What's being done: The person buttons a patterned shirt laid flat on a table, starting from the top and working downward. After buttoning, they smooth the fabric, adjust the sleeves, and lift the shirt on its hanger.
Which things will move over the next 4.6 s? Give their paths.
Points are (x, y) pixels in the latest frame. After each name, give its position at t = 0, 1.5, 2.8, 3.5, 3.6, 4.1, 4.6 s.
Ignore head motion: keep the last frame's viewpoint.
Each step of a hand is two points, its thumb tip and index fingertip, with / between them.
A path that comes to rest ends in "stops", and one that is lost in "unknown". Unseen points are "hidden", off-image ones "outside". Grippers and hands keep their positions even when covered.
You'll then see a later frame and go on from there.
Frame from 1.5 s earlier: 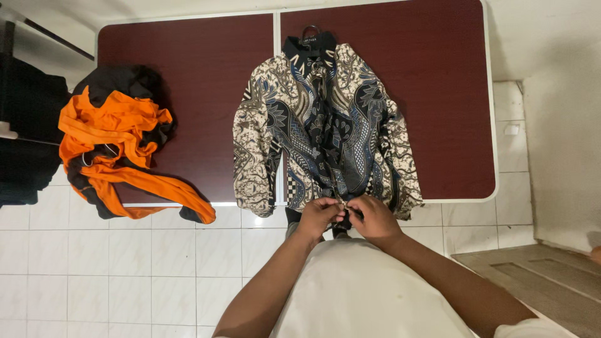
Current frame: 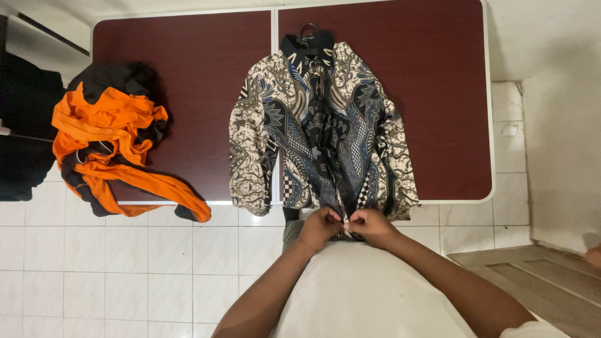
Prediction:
left hand: (343, 228)/(338, 221) (340, 226)/(336, 221) (342, 221)/(333, 219) (340, 218)/(332, 216) stops

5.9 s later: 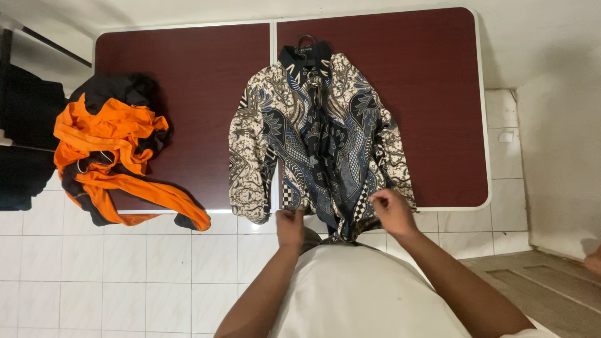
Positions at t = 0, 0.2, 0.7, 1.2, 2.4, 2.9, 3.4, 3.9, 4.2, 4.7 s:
left hand: (301, 209)/(292, 215) (290, 209)/(277, 216) (299, 212)/(286, 211) (287, 208)/(283, 210) (268, 214)/(262, 213) (272, 217)/(262, 219) (293, 216)/(281, 208) (299, 203)/(293, 186) (287, 190)/(272, 181) (324, 193)/(319, 191)
right hand: (372, 201)/(373, 200) (389, 193)/(405, 175) (387, 192)/(395, 185) (389, 194)/(396, 195) (378, 216)/(380, 217) (383, 226)/(395, 230) (326, 205)/(335, 201) (324, 194)/(332, 187) (336, 190)/(338, 190) (331, 191)/(335, 192)

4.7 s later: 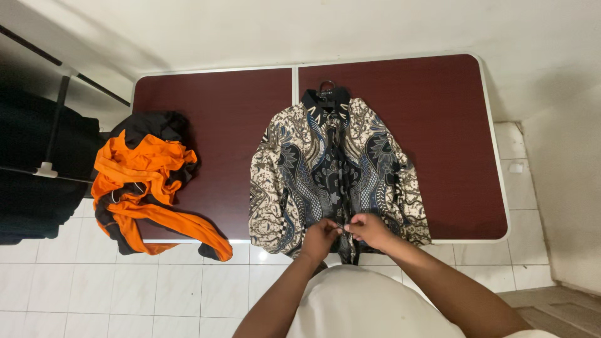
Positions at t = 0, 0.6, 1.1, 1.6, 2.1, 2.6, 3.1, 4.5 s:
left hand: (340, 231)/(334, 228) (329, 229)/(322, 228) (332, 226)/(327, 225) (316, 202)/(311, 203) (313, 199)/(299, 193) (313, 184)/(303, 165) (321, 162)/(312, 140) (355, 206)/(341, 204)
right hand: (346, 227)/(349, 229) (345, 208)/(356, 210) (350, 205)/(352, 205) (351, 208)/(352, 210) (342, 190)/(352, 195) (346, 168)/(352, 166) (336, 143)/(342, 143) (345, 184)/(350, 182)

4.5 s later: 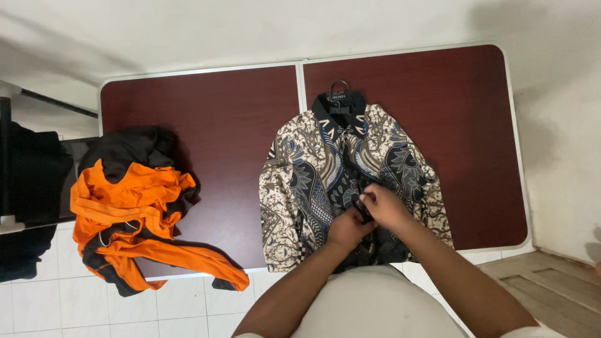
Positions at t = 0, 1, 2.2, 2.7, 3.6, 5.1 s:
left hand: (377, 225)/(360, 221) (354, 240)/(347, 238) (370, 267)/(360, 263) (361, 258)/(353, 253) (363, 256)/(360, 253) (370, 263)/(364, 254)
right hand: (362, 197)/(366, 194) (382, 239)/(387, 223) (374, 260)/(383, 250) (369, 242)/(373, 242) (372, 249)/(375, 245) (370, 249)/(367, 242)

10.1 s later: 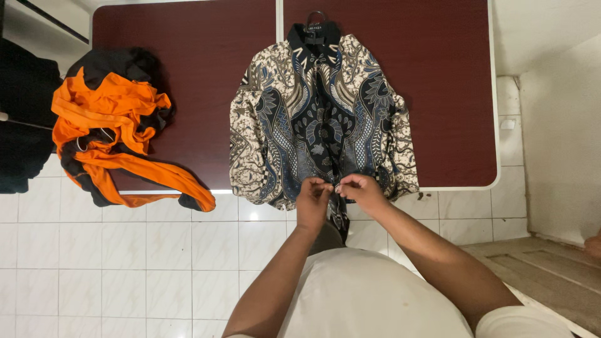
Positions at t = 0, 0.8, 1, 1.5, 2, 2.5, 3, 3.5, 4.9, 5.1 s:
left hand: (329, 188)/(322, 182) (331, 185)/(321, 179) (330, 185)/(321, 182) (323, 184)/(315, 178) (339, 168)/(339, 150) (333, 161)/(339, 146) (336, 144)/(329, 139) (350, 137)/(336, 129) (405, 134)/(401, 128) (405, 115)/(406, 119)
right hand: (342, 189)/(340, 187) (337, 189)/(339, 187) (337, 189)/(337, 188) (344, 184)/(346, 185) (389, 152)/(404, 141) (389, 147)/(398, 145) (416, 132)/(427, 132) (425, 139)/(435, 122) (459, 161)/(464, 156) (497, 144)/(506, 128)

